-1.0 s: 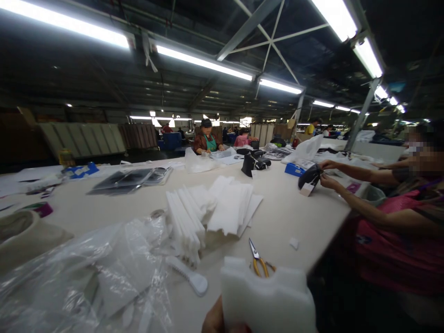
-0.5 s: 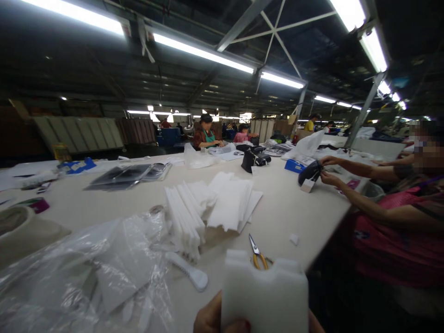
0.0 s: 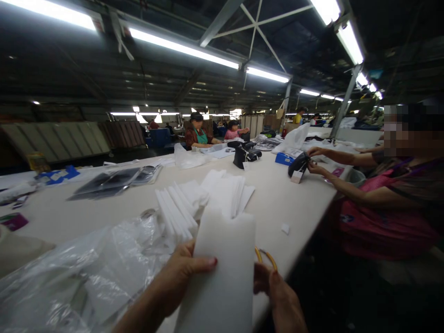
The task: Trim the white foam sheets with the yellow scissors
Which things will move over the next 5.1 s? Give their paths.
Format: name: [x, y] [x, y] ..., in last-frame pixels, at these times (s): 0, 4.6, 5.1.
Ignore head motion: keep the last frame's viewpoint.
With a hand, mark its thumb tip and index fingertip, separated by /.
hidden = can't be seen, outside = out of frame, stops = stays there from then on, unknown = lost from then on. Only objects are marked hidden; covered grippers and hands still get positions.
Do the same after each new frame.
yellow-handled scissors: [262, 258] hidden outside
small stack of white foam sheets: [221, 277] outside outside
left hand: [218, 264]/[224, 248] outside outside

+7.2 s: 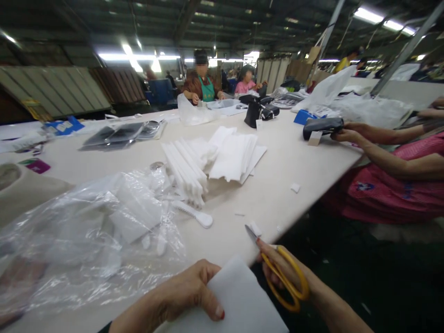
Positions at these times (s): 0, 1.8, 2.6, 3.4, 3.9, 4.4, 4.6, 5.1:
yellow-handled scissors: [276, 265] hidden [304, 275] [298, 298] [276, 306] [273, 302] [278, 303] [283, 303]
small stack of white foam sheets: [232, 305] [247, 268] [243, 289] [207, 273] [224, 269] [211, 269] [203, 281] [192, 288]
left hand: [224, 323]/[233, 307] [237, 292]/[241, 282] [251, 281]/[260, 265] [203, 280]/[216, 261] [211, 286]/[225, 267] [209, 276]/[221, 260] [209, 273]/[219, 260] [208, 271]/[216, 260]

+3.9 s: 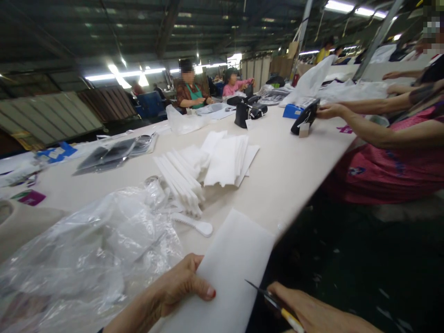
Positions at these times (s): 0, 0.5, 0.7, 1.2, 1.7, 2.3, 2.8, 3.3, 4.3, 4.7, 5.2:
yellow-handled scissors: [282, 312] [280, 308] [284, 307] [288, 307] [287, 310] [291, 322] [280, 300] [273, 294] [263, 284] [259, 280] [248, 257]
small stack of white foam sheets: [225, 280] [213, 282] [206, 296] [195, 306] [207, 291] [224, 301] [212, 297] [219, 299] [216, 303] [220, 305] [214, 298]
left hand: [213, 301]/[227, 277] [210, 290]/[223, 271] [210, 287]/[221, 271] [209, 285]/[218, 271] [206, 286]/[218, 269] [222, 305]/[234, 284] [216, 291]/[228, 272] [219, 302]/[233, 280] [219, 303]/[231, 282] [225, 304]/[237, 283] [217, 286]/[230, 267]
right hand: outside/[277, 321] [265, 315]/[277, 322] [265, 312]/[276, 314] [267, 319]/[277, 317] [268, 329]/[277, 317] outside/[258, 317] [260, 304]/[272, 311] [258, 309]/[259, 310] unknown

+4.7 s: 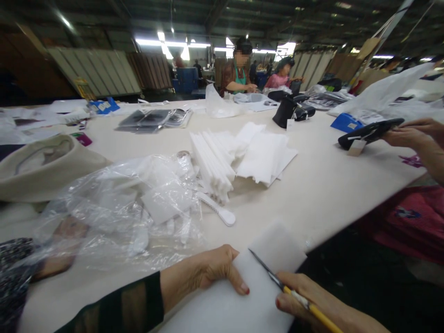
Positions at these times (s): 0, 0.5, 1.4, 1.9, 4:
yellow-handled scissors: [291, 293] [282, 265] [294, 257] [317, 268] [354, 303]
small stack of white foam sheets: [239, 298] [234, 288] [237, 277] [256, 285] [272, 259]
left hand: [248, 300]/[258, 283] [240, 279]/[253, 265] [242, 267]/[251, 250] [252, 298]/[255, 272] unknown
right hand: [273, 300]/[274, 307] [256, 268]/[271, 274] [276, 267]/[268, 255] [292, 255]/[289, 241] [331, 285]/[316, 257]

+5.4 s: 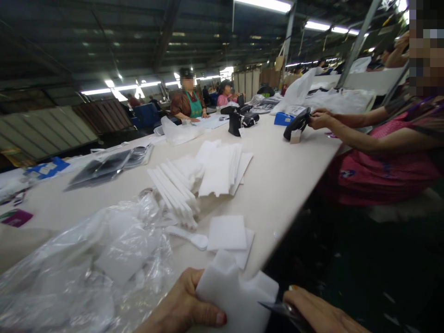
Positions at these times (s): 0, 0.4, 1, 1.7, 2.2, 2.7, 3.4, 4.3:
yellow-handled scissors: hidden hidden outside outside outside outside outside [286, 277]
small stack of white foam sheets: [234, 298] [239, 307] [265, 319] [274, 326] [267, 329] outside outside [231, 310]
left hand: [231, 326]/[239, 293] [235, 329]/[243, 302] [265, 332]/[270, 307] outside/[282, 327] outside outside outside [218, 332]/[233, 297]

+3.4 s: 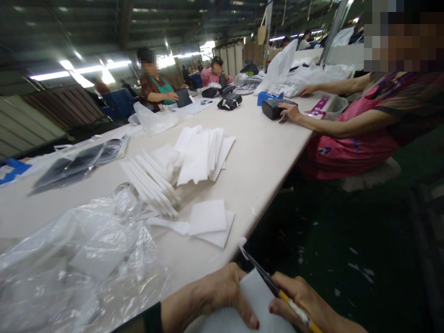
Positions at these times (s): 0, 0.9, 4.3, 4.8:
yellow-handled scissors: [283, 297] [258, 249] hidden hidden
small stack of white foam sheets: [246, 310] [208, 284] [179, 278] [183, 273]
left hand: [259, 332]/[263, 307] [193, 305]/[210, 273] [170, 281]/[188, 258] [172, 279]/[189, 256]
right hand: [268, 307]/[274, 302] [233, 247]/[242, 236] unknown

